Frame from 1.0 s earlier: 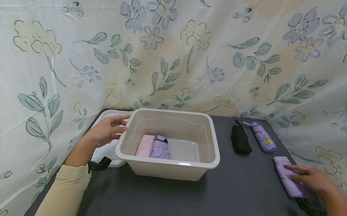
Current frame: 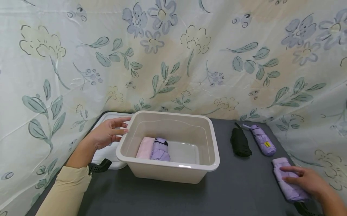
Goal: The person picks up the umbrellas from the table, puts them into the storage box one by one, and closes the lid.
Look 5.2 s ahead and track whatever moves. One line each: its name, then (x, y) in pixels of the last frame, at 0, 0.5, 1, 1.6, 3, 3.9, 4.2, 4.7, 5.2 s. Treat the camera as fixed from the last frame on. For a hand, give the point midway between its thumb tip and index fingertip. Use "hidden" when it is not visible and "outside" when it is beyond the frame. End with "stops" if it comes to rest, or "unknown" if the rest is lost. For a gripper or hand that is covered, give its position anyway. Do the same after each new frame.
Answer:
plain lavender folded umbrella: (288, 179) hidden hidden (266, 159) (236, 140) (198, 130) (188, 132) (178, 137) (170, 140)

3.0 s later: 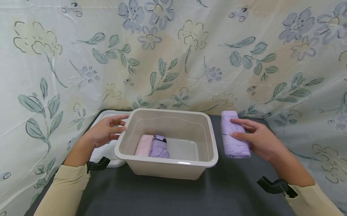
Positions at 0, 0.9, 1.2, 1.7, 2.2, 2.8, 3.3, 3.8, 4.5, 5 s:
plain lavender folded umbrella: (235, 135) (197, 126) (186, 128) (176, 133) (169, 137) (165, 143) (165, 145) (170, 148) (173, 147) (173, 147)
right hand: (232, 127) (194, 118) (183, 120) (172, 127) (165, 132) (162, 137) (161, 140) (162, 141) (169, 132) (184, 120)

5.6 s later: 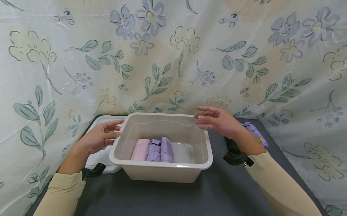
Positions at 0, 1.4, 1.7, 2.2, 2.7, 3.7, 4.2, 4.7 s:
right hand: (199, 113) (255, 120) (258, 125) (255, 130) (256, 131) (252, 134) (252, 134) (254, 132)

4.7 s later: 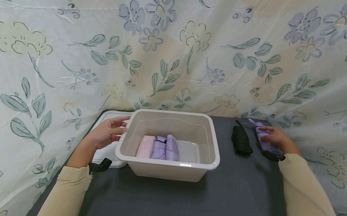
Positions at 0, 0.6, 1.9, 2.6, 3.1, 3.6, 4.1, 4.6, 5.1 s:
lavender folded umbrella with yellow tag: (266, 138) (262, 133) (246, 126) (235, 124) (223, 125) (210, 127) (198, 129) (193, 132) (186, 137)
right hand: (263, 133) (258, 128) (244, 121) (233, 118) (219, 116) (205, 119) (195, 122) (188, 126) (180, 132)

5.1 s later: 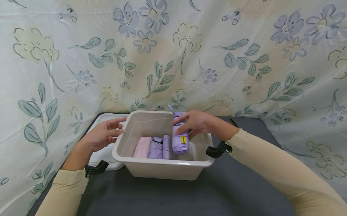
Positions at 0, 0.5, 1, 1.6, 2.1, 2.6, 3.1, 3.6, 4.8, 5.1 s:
lavender folded umbrella with yellow tag: (181, 133) (176, 139) (172, 142) (171, 145) (174, 149) (179, 151) (183, 150) stops
right hand: (175, 129) (170, 138) (167, 141) (166, 144) (169, 146) (171, 144) (172, 129) (185, 118) (234, 111) (241, 116)

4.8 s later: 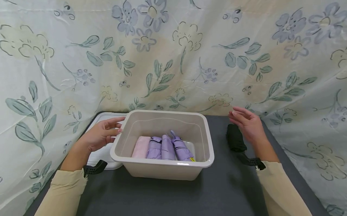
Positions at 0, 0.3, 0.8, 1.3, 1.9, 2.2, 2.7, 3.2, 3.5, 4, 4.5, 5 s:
black folded umbrella: (235, 138) (235, 138) (235, 138) (235, 138) (232, 134) (229, 138) (228, 138) (226, 136) (223, 133) (224, 131) (222, 136) (226, 135)
right hand: (234, 110) (241, 116) (243, 125) (240, 130) (238, 131) (237, 131) (234, 129) (231, 132) (230, 133) stops

